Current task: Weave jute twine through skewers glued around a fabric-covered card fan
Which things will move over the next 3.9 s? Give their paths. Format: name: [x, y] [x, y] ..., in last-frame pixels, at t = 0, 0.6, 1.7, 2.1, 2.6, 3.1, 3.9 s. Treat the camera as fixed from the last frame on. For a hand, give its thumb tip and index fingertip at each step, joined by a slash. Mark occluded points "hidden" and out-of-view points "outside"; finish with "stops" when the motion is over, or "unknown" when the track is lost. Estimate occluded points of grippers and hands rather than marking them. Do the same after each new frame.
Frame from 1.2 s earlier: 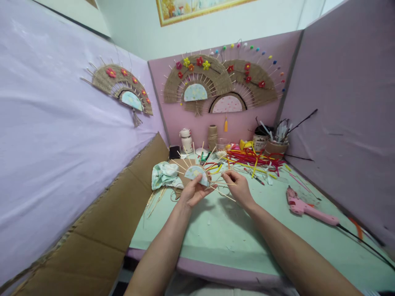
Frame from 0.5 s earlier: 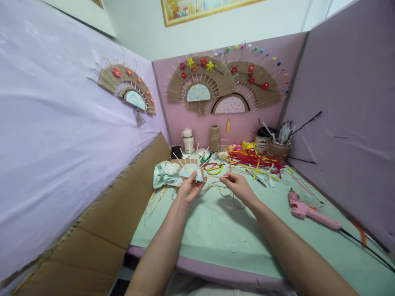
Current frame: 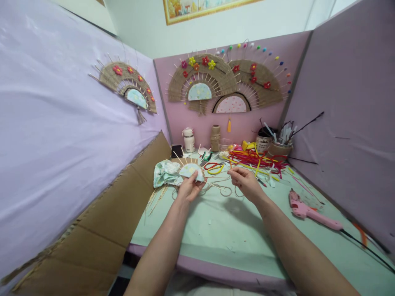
semicircular fabric-covered fan with skewers: [192, 172] [214, 184] [200, 172] [198, 172] [203, 174] [214, 185] [206, 180]
left hand: [197, 171]/[196, 170] [217, 185]/[221, 184] [205, 175]/[207, 175] [204, 174]/[204, 173] [207, 177]/[210, 177] [216, 187]/[220, 190] [210, 178]/[215, 182]
right hand: [229, 171]/[230, 174] [229, 171]/[229, 174] [230, 169]/[231, 171] [236, 167]/[237, 167] [230, 169]/[230, 171] [230, 170]/[231, 174] [228, 172]/[228, 176]

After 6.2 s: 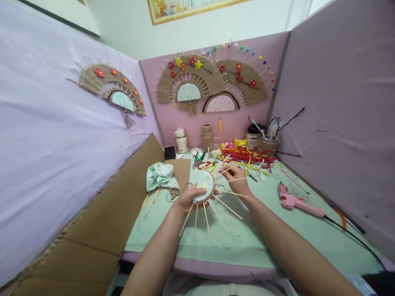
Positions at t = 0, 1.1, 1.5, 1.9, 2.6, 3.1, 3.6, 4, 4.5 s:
semicircular fabric-covered fan with skewers: [205, 186] [205, 190] [206, 190] [198, 183] [204, 192] [212, 202] [212, 201] [214, 204] [215, 206]
strand of jute twine: [219, 178] [217, 178] [218, 178] [220, 179] [218, 177] [206, 183] stops
left hand: [207, 191]/[212, 189] [209, 186]/[211, 184] [210, 188]/[213, 184] [202, 180]/[204, 176] [209, 189]/[213, 185] [212, 203]/[221, 196] [212, 190]/[224, 191] [218, 200]/[225, 191] [218, 203]/[223, 193]
right hand: [220, 169]/[221, 172] [218, 171]/[219, 175] [219, 172]/[219, 176] [226, 165]/[228, 166] [220, 173]/[221, 173] [216, 173]/[217, 175] [219, 170]/[220, 173] stops

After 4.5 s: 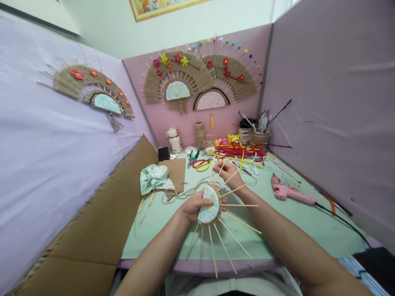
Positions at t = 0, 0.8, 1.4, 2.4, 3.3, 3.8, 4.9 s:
semicircular fabric-covered fan with skewers: [210, 205] [210, 211] [214, 216] [217, 211] [203, 191] [200, 190] [205, 197]
strand of jute twine: [201, 182] [203, 181] [199, 185] [218, 177] [215, 181] [216, 178] [220, 174]
left hand: [213, 201]/[217, 191] [213, 209]/[221, 199] [218, 206]/[228, 199] [222, 201]/[222, 196] [202, 180]/[194, 173] [199, 179]/[192, 171] [207, 186]/[201, 172]
right hand: [213, 167]/[216, 169] [216, 166]/[219, 164] [205, 177]/[207, 175] [236, 151]/[236, 154] [214, 176]/[214, 181] [219, 170]/[224, 175] [230, 156]/[234, 163]

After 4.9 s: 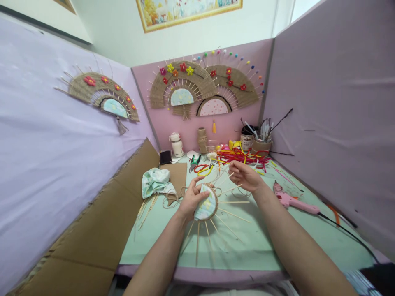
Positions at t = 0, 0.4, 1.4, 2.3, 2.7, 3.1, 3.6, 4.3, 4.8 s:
semicircular fabric-covered fan with skewers: [207, 202] [200, 196] [201, 199] [195, 193] [197, 194] [193, 191] [194, 189] [191, 191] [191, 193]
strand of jute twine: [222, 179] [220, 178] [220, 179] [217, 182] [220, 178] [233, 186] stops
left hand: [209, 191]/[203, 177] [202, 184]/[195, 174] [204, 188]/[199, 176] [193, 181]/[188, 172] [195, 182]/[190, 172] [191, 179]/[186, 175] [196, 181]/[192, 174] [191, 184]/[191, 176] [192, 185]/[189, 174]
right hand: [233, 162]/[237, 169] [231, 163]/[237, 170] [233, 163]/[237, 170] [219, 213]/[209, 209] [211, 192]/[204, 180] [200, 197]/[196, 181] [198, 206]/[198, 177] [205, 191]/[201, 185] [206, 188]/[203, 187]

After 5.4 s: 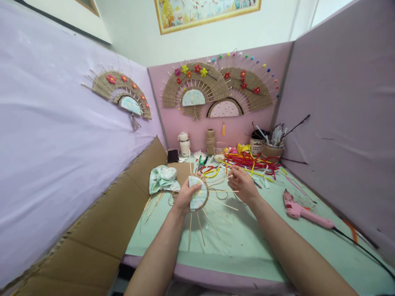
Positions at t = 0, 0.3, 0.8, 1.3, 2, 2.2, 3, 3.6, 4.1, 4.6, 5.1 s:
semicircular fabric-covered fan with skewers: [198, 192] [198, 192] [190, 187] [194, 189] [195, 189] [195, 189] [197, 186] [191, 185] [191, 183] [185, 181] [190, 182]
strand of jute twine: [223, 185] [225, 185] [233, 181] [235, 186] [237, 186] [238, 186] [238, 187] [237, 186] [222, 188] [217, 188] [228, 184]
left hand: [202, 184]/[199, 175] [202, 183]/[199, 175] [191, 176]/[187, 172] [194, 176]/[191, 173] [196, 178]/[194, 175] [195, 178]/[194, 176] [202, 182]/[204, 178] [196, 179]/[198, 177] [197, 179]/[194, 176] [189, 176]/[186, 174] [193, 176]/[196, 174]
right hand: [232, 168]/[231, 169] [239, 166]/[239, 169] [209, 195]/[207, 197] [205, 202]/[204, 206] [211, 190]/[206, 185] [208, 194]/[204, 186] [207, 193]/[206, 183] [209, 191]/[207, 186] [232, 169]/[230, 166] [219, 179]/[219, 180] [203, 204]/[204, 208]

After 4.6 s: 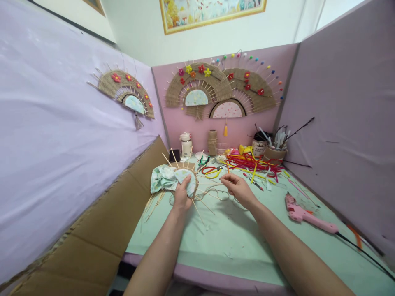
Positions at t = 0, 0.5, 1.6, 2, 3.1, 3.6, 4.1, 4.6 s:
strand of jute twine: [218, 189] [230, 185] [230, 186] [213, 192] [226, 192] [227, 191] [228, 192] [229, 186]
left hand: [191, 175]/[188, 174] [195, 176]/[198, 174] [193, 176]/[200, 175] [187, 174]/[189, 173] [181, 176]/[190, 173] [188, 176]/[196, 174] [197, 177]/[200, 174] [202, 181]/[199, 173]
right hand: [221, 180]/[221, 181] [205, 205]/[205, 208] [206, 205]/[205, 208] [214, 190]/[214, 192] [203, 210]/[207, 214] [204, 210]/[209, 215] [206, 206]/[210, 211] [209, 195]/[212, 202]

